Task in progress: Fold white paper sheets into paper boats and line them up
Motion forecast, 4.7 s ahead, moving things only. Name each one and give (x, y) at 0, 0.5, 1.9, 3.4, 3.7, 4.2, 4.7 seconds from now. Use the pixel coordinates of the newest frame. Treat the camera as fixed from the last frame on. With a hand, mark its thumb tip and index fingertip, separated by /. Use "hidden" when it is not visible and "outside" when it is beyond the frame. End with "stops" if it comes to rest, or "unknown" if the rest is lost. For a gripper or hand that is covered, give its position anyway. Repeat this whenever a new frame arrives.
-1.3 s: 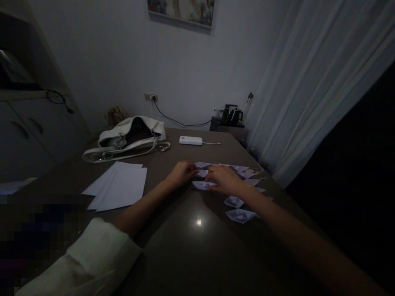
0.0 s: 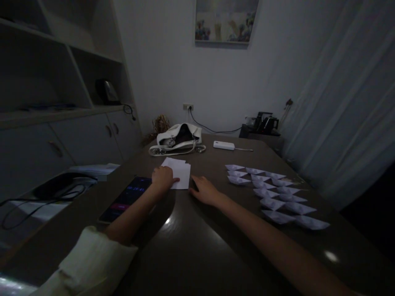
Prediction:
white paper sheet: (178, 176) (203, 172) (225, 211) (222, 232) (222, 230) (225, 232) (221, 230)
left hand: (179, 178)/(171, 174) (194, 178)/(196, 173) (219, 202)/(220, 199) (220, 216)/(214, 225) (220, 214)/(213, 223) stops
right hand: (189, 190)/(189, 179) (208, 171)/(208, 165) (233, 211)/(229, 203) (244, 226)/(231, 235) (236, 209)/(225, 205) (228, 208)/(235, 221) (230, 209)/(233, 219)

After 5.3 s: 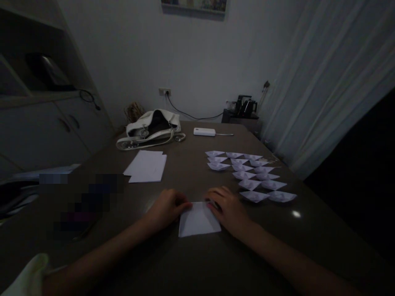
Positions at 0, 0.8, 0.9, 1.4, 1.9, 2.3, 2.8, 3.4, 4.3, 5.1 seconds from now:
white paper sheet: (199, 220) (194, 217) (195, 217) (195, 217) (194, 219) (191, 221) (197, 215) (197, 219) (196, 219) (194, 216)
left hand: (193, 204)/(186, 212) (190, 208)/(194, 212) (190, 208)/(194, 210) (189, 209)/(194, 207) (191, 196)/(189, 194) (201, 207)/(200, 203) (203, 205)/(202, 206) (198, 202)/(195, 215) (195, 199)/(190, 215) (192, 193)/(190, 207)
right hand: (208, 205)/(201, 202) (198, 229)/(195, 203) (199, 227)/(195, 203) (200, 227)/(194, 202) (211, 212)/(196, 204) (199, 220)/(202, 222) (202, 203)/(206, 200) (202, 203)/(205, 211) (198, 209)/(206, 222) (199, 220)/(210, 238)

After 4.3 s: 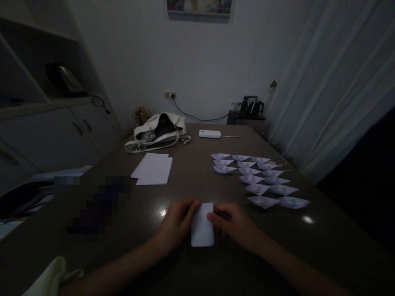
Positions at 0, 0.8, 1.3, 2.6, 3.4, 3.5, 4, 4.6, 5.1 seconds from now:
white paper sheet: (202, 224) (200, 221) (204, 209) (206, 227) (210, 228) (210, 228) (210, 229) (210, 229) (202, 229)
left hand: (202, 204)/(197, 219) (199, 197)/(197, 211) (195, 197)/(206, 187) (196, 219)/(205, 218) (205, 226)/(211, 225) (205, 227)/(211, 225) (205, 227)/(213, 225) (205, 229)/(213, 228) (198, 219)/(204, 216)
right hand: (205, 214)/(213, 227) (206, 225)/(218, 245) (212, 213)/(218, 234) (221, 219)/(205, 212) (219, 220)/(205, 211) (219, 220)/(204, 210) (221, 222)/(206, 212) (220, 222)/(205, 211) (208, 221)/(205, 214)

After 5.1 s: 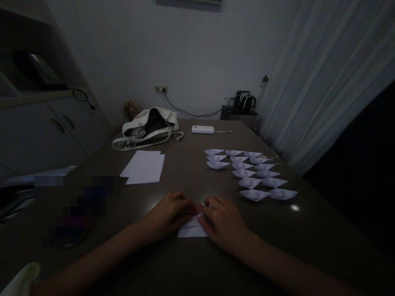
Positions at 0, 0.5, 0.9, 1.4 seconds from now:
white paper sheet: (196, 224) (195, 224) (203, 225) (208, 228)
left hand: (191, 215)/(198, 212) (185, 222)/(196, 211) (189, 235)/(202, 227) (193, 241)/(203, 234)
right hand: (201, 216)/(198, 210) (201, 221)/(198, 210) (208, 212)/(212, 202) (211, 210)/(213, 203)

